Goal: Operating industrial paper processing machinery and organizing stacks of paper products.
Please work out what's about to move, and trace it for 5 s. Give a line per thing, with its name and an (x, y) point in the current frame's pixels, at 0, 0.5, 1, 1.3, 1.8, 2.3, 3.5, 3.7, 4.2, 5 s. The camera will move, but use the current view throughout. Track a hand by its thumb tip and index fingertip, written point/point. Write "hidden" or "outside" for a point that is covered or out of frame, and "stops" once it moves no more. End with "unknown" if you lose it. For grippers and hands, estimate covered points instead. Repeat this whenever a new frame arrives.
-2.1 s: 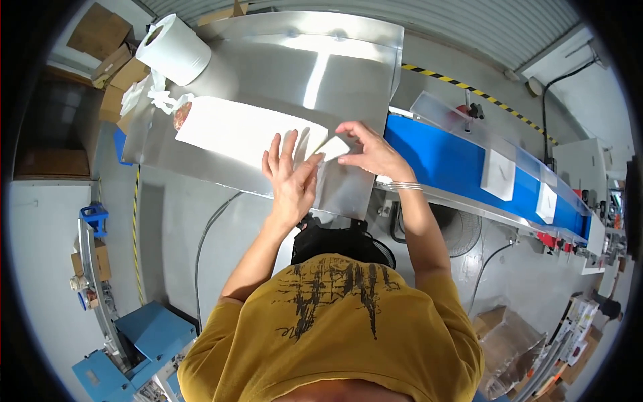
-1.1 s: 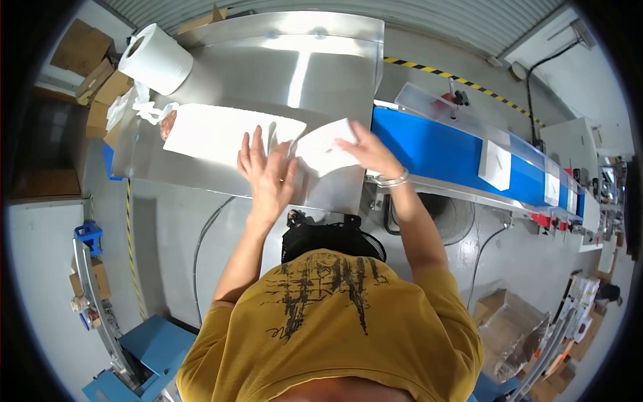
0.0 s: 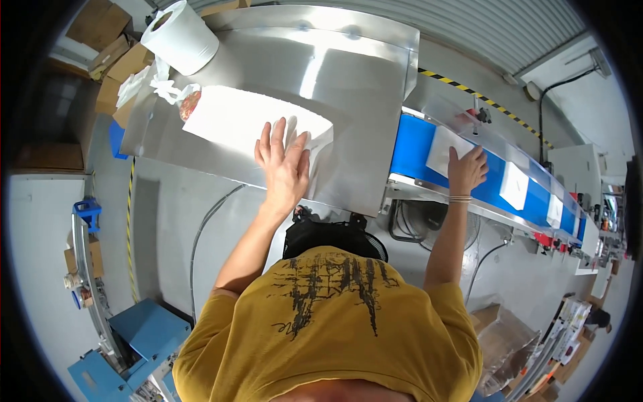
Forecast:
white napkin bundle: (447, 153) (541, 194) (541, 194) (541, 194) (541, 194) (541, 194) hidden hidden hidden hidden
white napkin bundle: hidden (371, 142) (538, 189) (538, 189) (538, 189) (538, 189) hidden hidden hidden hidden
white napkin bundle: hidden hidden (321, 125) (351, 140) (561, 205) (561, 205) (561, 205) (561, 205) hidden hidden
white napkin bundle: hidden hidden hidden hidden (296, 122) (432, 146) (536, 187) (536, 187) (536, 187) hidden
white napkin bundle: hidden hidden hidden hidden hidden hidden (246, 87) (361, 124) (525, 162) (525, 162)
white napkin bundle: hidden hidden hidden hidden hidden hidden hidden hidden (240, 97) (526, 166)
left hand: (302, 156)/(306, 137) (294, 154)/(292, 133) (296, 157)/(304, 143) (288, 152)/(287, 130) (286, 158)/(297, 142) (275, 145)/(279, 127) (276, 146)/(279, 127) (262, 140)/(262, 121) (270, 144)/(274, 129) (259, 144)/(267, 130)
right hand: (446, 145)/(465, 143) (385, 138)/(385, 134) (335, 153)/(334, 124) (367, 141)/(368, 134) (346, 149)/(348, 122) (438, 148)/(452, 144) (307, 138)/(305, 115) (397, 131)/(395, 131) (308, 143)/(309, 116) (334, 140)/(341, 109)

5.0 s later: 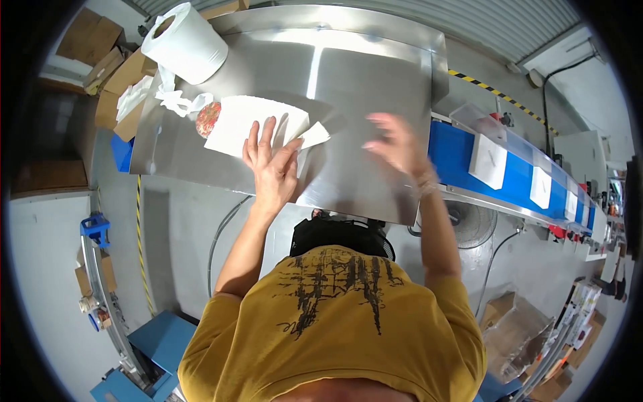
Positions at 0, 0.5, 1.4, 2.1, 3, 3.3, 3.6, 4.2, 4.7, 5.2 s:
first stack of white napkins: (256, 125) (256, 125) (256, 125) (256, 125) (256, 125) (256, 125) (256, 125) (256, 125) (251, 113) (301, 130)
white napkin bundle: (313, 136) (432, 143) (566, 200) (566, 200) (566, 200) hidden hidden hidden hidden hidden
white napkin bundle: hidden hidden (436, 143) (556, 205) (556, 205) (556, 205) (556, 205) hidden hidden hidden
white napkin bundle: hidden hidden hidden (346, 137) (526, 181) (526, 181) (526, 181) (526, 181) hidden hidden
white napkin bundle: hidden hidden hidden hidden (370, 139) (463, 152) (502, 171) stops
white napkin bundle: hidden hidden hidden hidden hidden hidden (271, 130) (463, 149) (513, 174) (513, 174)
white napkin bundle: hidden hidden hidden hidden hidden hidden hidden hidden (272, 133) (383, 177)
left hand: (290, 157)/(300, 142) (276, 149)/(278, 132) (273, 145)/(276, 126) (264, 142)/(258, 122) (255, 140)/(251, 121) (258, 143)/(260, 128) (262, 145)/(264, 131) (248, 141)/(249, 125) (257, 142)/(244, 118) (288, 149)/(282, 123)
right hand: (368, 149)/(373, 117) (449, 151)/(444, 136) (453, 151)/(457, 141) (360, 131)/(363, 127) (387, 132)/(391, 126) (470, 149)/(483, 144) (296, 137)/(294, 110) (470, 145)/(486, 142) (286, 127)/(284, 108) (398, 166)/(393, 155)

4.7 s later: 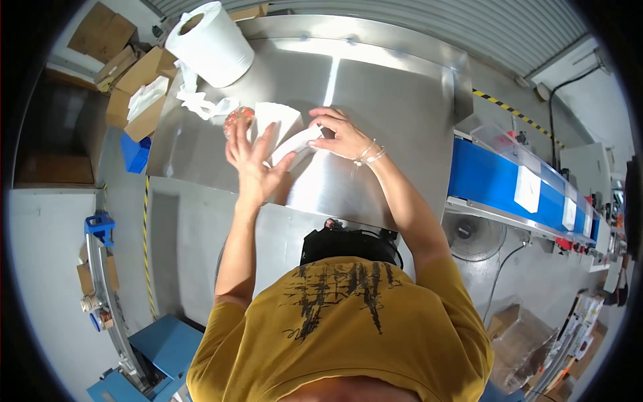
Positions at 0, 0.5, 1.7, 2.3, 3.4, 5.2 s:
first stack of white napkins: (275, 123) (331, 142) (375, 182) (376, 177) (373, 165) (366, 163)
white napkin bundle: (298, 144) (429, 194) (437, 169) (436, 168) (489, 176) (587, 223)
left hand: (285, 153)/(273, 128) (317, 161)/(313, 135) (357, 203)/(385, 185) (359, 199)/(386, 183) (359, 188)/(371, 159) (361, 184)/(372, 164)
right hand: (313, 139)/(311, 120) (423, 181)/(417, 170) (394, 193)/(400, 163) (393, 190)/(401, 169) (486, 167)/(495, 162) (387, 169)/(391, 143)

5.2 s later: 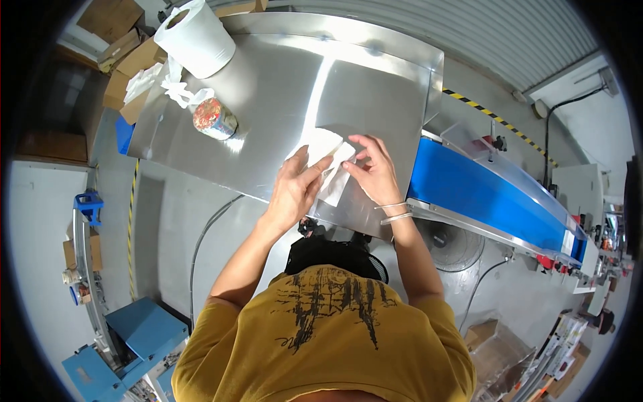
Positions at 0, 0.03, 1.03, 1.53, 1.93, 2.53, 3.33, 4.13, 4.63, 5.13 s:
first stack of white napkins: (323, 156) (322, 154) (315, 142) (354, 162) (350, 159) (352, 151) (468, 222) (523, 208) (554, 235) hidden
white napkin bundle: (342, 157) (342, 155) (400, 164) (491, 194) (491, 194) (491, 194) hidden hidden hidden hidden
white napkin bundle: hidden hidden hidden hidden (363, 166) (361, 180) (539, 219) (539, 219) (539, 219) hidden
left hand: (316, 177)/(327, 158) (315, 177)/(328, 159) (297, 160)/(305, 141) (329, 183)/(342, 161) (329, 185)/(347, 169) (339, 181)/(340, 163) (417, 204)/(436, 187) (396, 177)/(396, 161) (381, 185)/(386, 172) (417, 228)/(429, 220)
right hand: (346, 165)/(352, 139) (347, 166)/(352, 140) (417, 160)/(417, 161) (396, 177)/(406, 150) (363, 177)/(366, 155) (368, 183)/(371, 168) (498, 189)/(480, 175) (530, 218)/(528, 227) (491, 226)/(501, 234) (376, 252)/(385, 252)

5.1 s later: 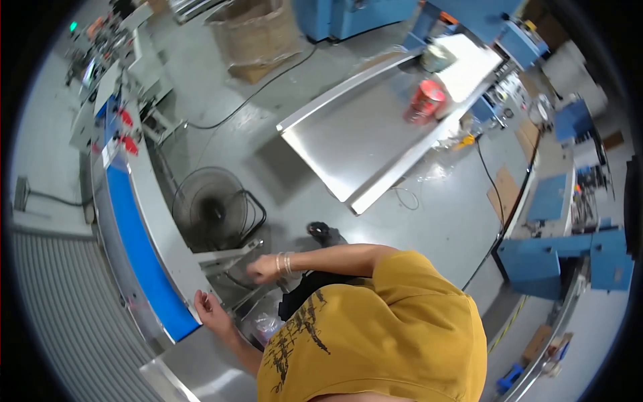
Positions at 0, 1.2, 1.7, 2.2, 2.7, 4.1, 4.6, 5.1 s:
long stack of white napkins: (468, 74) (469, 77) (463, 78) (470, 74) (471, 72) (435, 99) (426, 94) (418, 95)
red can: (425, 102) (389, 84) (382, 86) (382, 86) (382, 86) (382, 86) (382, 86) (430, 50)
left hand: (208, 295)/(198, 291) (402, 101)/(396, 83) (439, 113)/(417, 99) (439, 109)/(418, 93) (441, 107)/(418, 92) (364, 152)/(335, 158) (386, 129)/(350, 137) (376, 136)/(341, 142)
right hand: (256, 283)/(251, 274) (440, 118)/(439, 106) (481, 81)/(483, 76) (479, 79)/(481, 71) (480, 79)/(480, 70) (437, 80)/(417, 72) (400, 69)/(407, 55) (424, 61)/(425, 38)

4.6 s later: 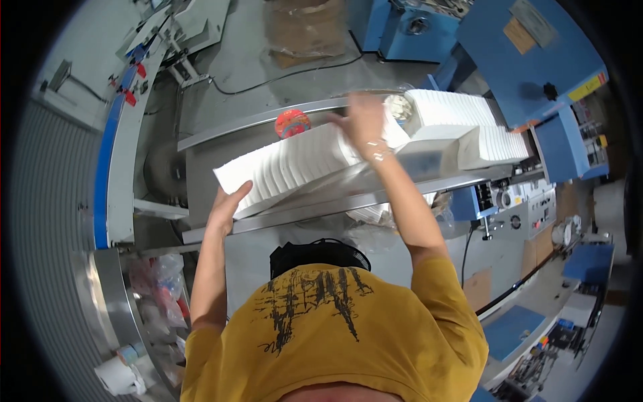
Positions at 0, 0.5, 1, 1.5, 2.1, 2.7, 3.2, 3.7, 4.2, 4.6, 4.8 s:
long stack of white napkins: (301, 164) (300, 160) (310, 158) (296, 163) (286, 169) (205, 186) (115, 285) (120, 317) (117, 304) (112, 305) (120, 309)
red can: (292, 125) (333, 103) (445, 146) (450, 153) (450, 153) (450, 153) hidden hidden hidden hidden hidden
left hand: (251, 183)/(235, 174) (244, 185)/(229, 174) (241, 187)/(226, 178) (239, 184)/(227, 172) (238, 186)/(239, 174) (173, 226)/(162, 205) (118, 316)/(119, 313) (121, 334)/(145, 336) (121, 263)/(129, 256) (118, 251)/(124, 250) (116, 257)/(122, 258)
right hand: (326, 117)/(352, 101) (316, 119)/(345, 84) (434, 138)/(449, 136) (369, 132)/(384, 141) (338, 156)/(352, 141) (257, 152)/(267, 124) (111, 250)/(110, 241) (94, 298)/(99, 289) (120, 336)/(120, 342) (111, 335)/(108, 344) (95, 268)/(91, 274)

